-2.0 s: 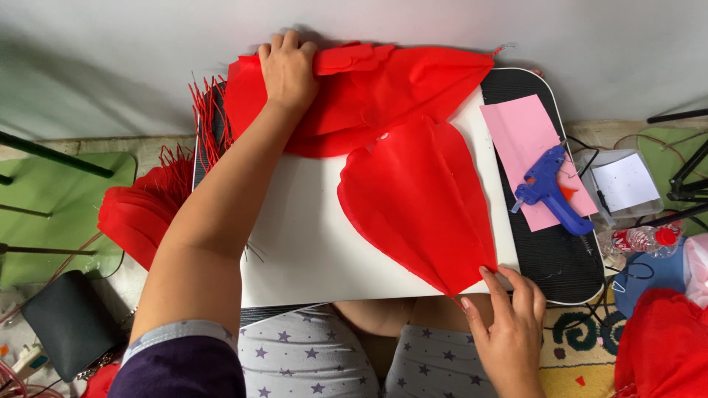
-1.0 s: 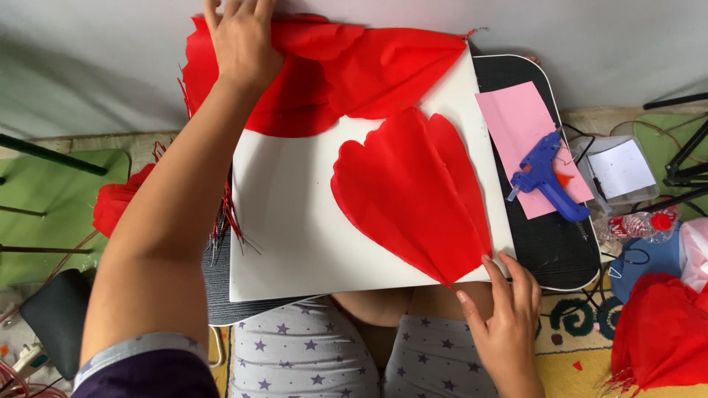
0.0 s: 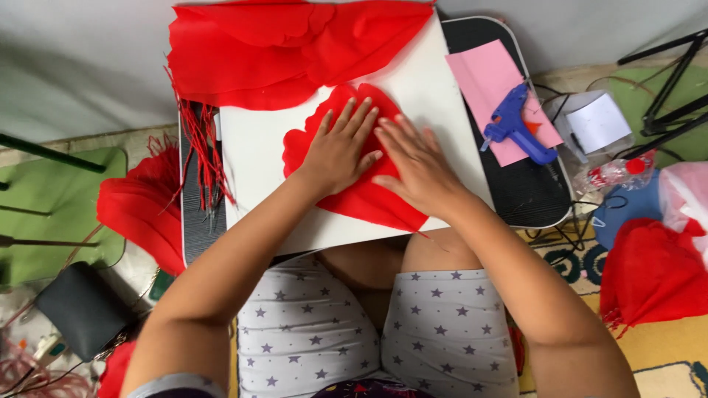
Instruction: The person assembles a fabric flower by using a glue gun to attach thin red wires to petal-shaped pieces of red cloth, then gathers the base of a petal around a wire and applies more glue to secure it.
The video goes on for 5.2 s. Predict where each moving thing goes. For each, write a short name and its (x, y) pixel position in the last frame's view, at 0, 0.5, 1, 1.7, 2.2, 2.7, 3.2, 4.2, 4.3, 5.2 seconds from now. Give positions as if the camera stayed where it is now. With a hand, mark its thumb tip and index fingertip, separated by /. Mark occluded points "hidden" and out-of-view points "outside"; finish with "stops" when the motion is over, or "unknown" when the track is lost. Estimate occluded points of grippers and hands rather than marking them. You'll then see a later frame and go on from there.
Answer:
red fabric petal with wire ribs: (365, 160) (365, 160) (365, 160) (365, 160) (365, 160) (365, 160) (365, 160) (357, 152) (356, 153) (345, 158)
left hand: (379, 154)/(376, 112) (381, 154)/(373, 111) (379, 154)/(374, 112) (379, 138)/(375, 99) (412, 219)/(411, 211) (375, 221)/(382, 224) (376, 249)/(365, 271) (414, 248)/(392, 199) (413, 246)/(392, 200) (375, 211)/(375, 186)
right hand: (373, 178)/(378, 130) (386, 128)/(384, 124) (394, 107)/(390, 111) (468, 118)/(444, 131) (462, 232)/(414, 212) (433, 267)/(383, 225) (474, 231)/(495, 244) (439, 198)/(452, 174) (437, 200)/(449, 177) (413, 219)/(423, 207)

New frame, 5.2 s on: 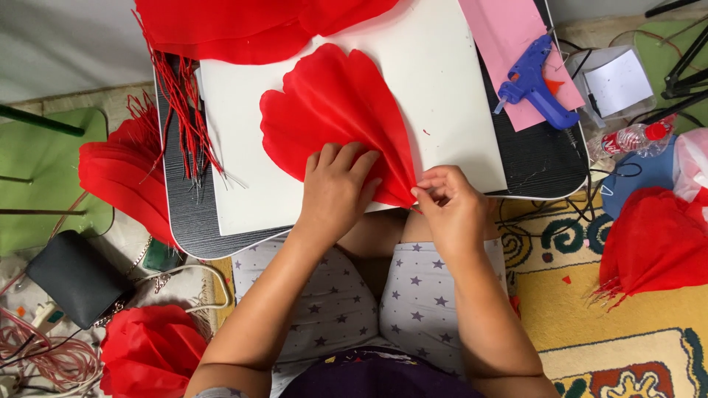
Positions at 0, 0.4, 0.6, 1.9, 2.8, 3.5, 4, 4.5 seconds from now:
red fabric petal with wire ribs: (341, 122) (339, 121) (340, 118) (336, 118) (337, 123) (328, 113) (327, 113) (322, 113)
left hand: (374, 181)/(375, 154) (378, 177)/(386, 160) (366, 171)/(367, 146) (379, 179)/(393, 168) (371, 197)/(389, 182) (381, 176)/(396, 169) (386, 171)/(395, 165) (390, 164)/(395, 165)
right hand: (415, 190)/(426, 177) (412, 192)/(422, 181) (412, 193)/(420, 183) (406, 191)/(403, 186) (439, 214)/(447, 214) (397, 197)/(402, 180) (437, 174)/(435, 159) (537, 117)/(549, 81)

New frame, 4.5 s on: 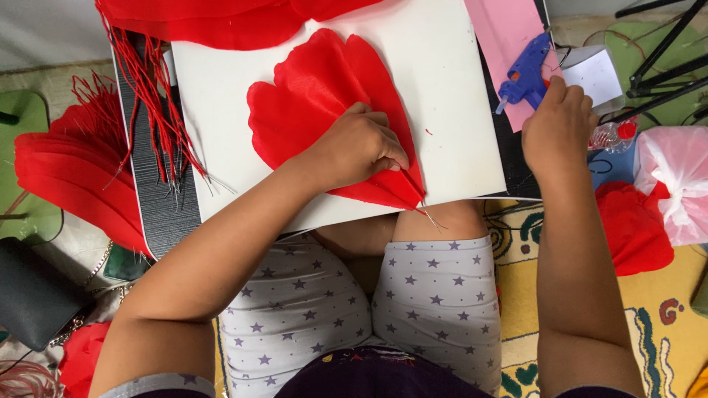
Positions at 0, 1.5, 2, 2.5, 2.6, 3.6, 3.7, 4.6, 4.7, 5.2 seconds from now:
blue hot glue gun: (529, 75) (431, 226) (433, 231) (447, 247) (448, 249) (446, 239) (442, 234) (455, 249) (444, 238) (454, 255)
right hand: (539, 117)/(553, 82) (427, 249)/(442, 251) (430, 251)/(444, 255) (441, 269)/(457, 273) (443, 270)/(457, 276) (442, 260)/(452, 262) (437, 250)/(446, 255) (453, 272)/(460, 270) (441, 259)/(447, 255) (450, 274)/(456, 261)

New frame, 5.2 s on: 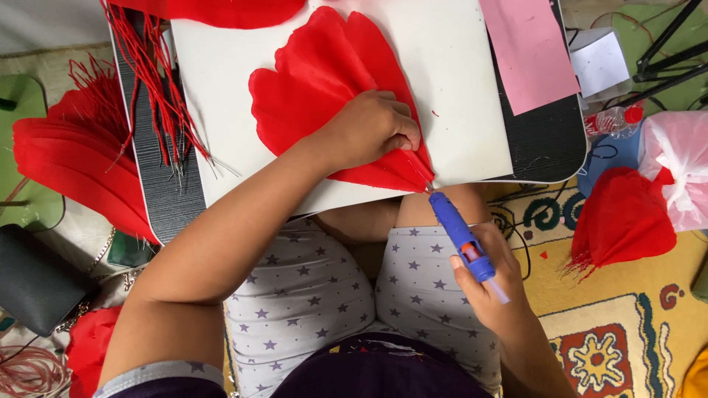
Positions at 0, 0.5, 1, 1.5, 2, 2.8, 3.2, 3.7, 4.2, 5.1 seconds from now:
red fabric petal with wire ribs: (333, 93) (335, 95) (339, 95) (340, 90) (346, 94) (348, 103) (345, 107) (354, 115) (347, 112) (358, 103)
blue hot glue gun: (461, 237) (465, 225) (536, 67) (538, 75) stops
left hand: (411, 140)/(413, 149) (399, 157)/(410, 162) (385, 168)/(409, 166) (387, 162)/(410, 164) (360, 141)/(386, 143) (370, 152)/(398, 139) (420, 228)/(419, 216) (420, 211)/(418, 217) (419, 219)/(408, 215) (428, 223)/(418, 217)
right hand: (457, 256)/(463, 243) (481, 242)/(486, 222) (531, 112)/(560, 67) (433, 181)/(413, 166) (440, 206)/(424, 180) (464, 194)/(460, 194) (433, 213)/(428, 218) (416, 240)/(417, 248) (419, 240)/(420, 239) (432, 245)/(425, 248)

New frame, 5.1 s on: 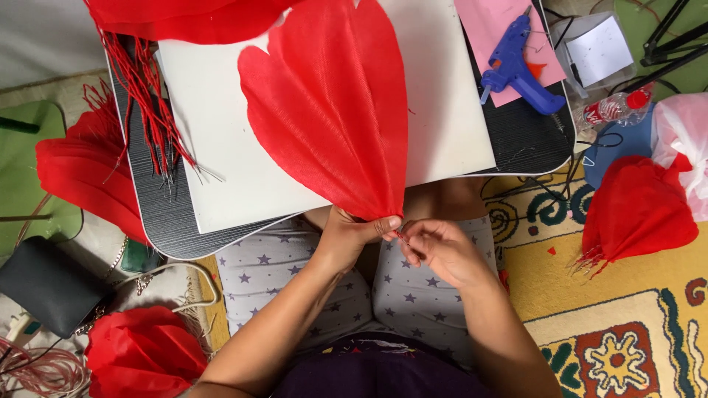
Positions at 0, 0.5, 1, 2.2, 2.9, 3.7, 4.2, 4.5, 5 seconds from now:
red fabric petal with wire ribs: (330, 105) (316, 100) (358, 76) (347, 44) (371, 50) (358, 44) (336, 43) (356, 44) (372, 50)
left hand: (404, 218)/(395, 213) (395, 209)/(390, 211) (415, 224)/(411, 213) (405, 175)/(397, 174) (419, 188)/(411, 182) (409, 177)/(401, 176) (401, 165)/(395, 171) (409, 173)/(400, 172) (413, 182)/(403, 183)
right hand: (411, 241)/(405, 244) (400, 228)/(397, 235) (406, 249)/(406, 246) (391, 219)/(404, 220) (396, 223)/(401, 223) (405, 216)/(400, 225) (415, 192)/(411, 211) (432, 200)/(401, 214) (399, 227)/(413, 234)

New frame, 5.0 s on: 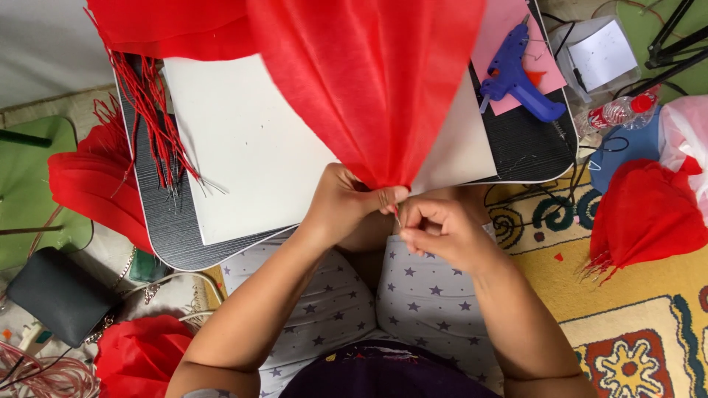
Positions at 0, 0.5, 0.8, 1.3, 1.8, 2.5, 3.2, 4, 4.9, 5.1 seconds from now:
red fabric petal with wire ribs: (368, 64) (351, 64) (364, 61) (379, 45) (381, 134) (380, 128) outside outside stops
left hand: (411, 192)/(401, 193) (404, 186)/(397, 185) (410, 190)/(402, 185) (373, 168)/(380, 160) (360, 149)/(363, 100) (345, 93)/(334, 38) (177, 42)/(193, 27) (183, 57)/(189, 39) (183, 56)/(195, 37) (173, 56)/(209, 35)
right hand: (398, 237)/(412, 244) (430, 214)/(401, 206) (398, 225)/(399, 227) (422, 214)/(416, 209) (485, 219)/(472, 214) (476, 204)/(469, 191) outside outside outside outside

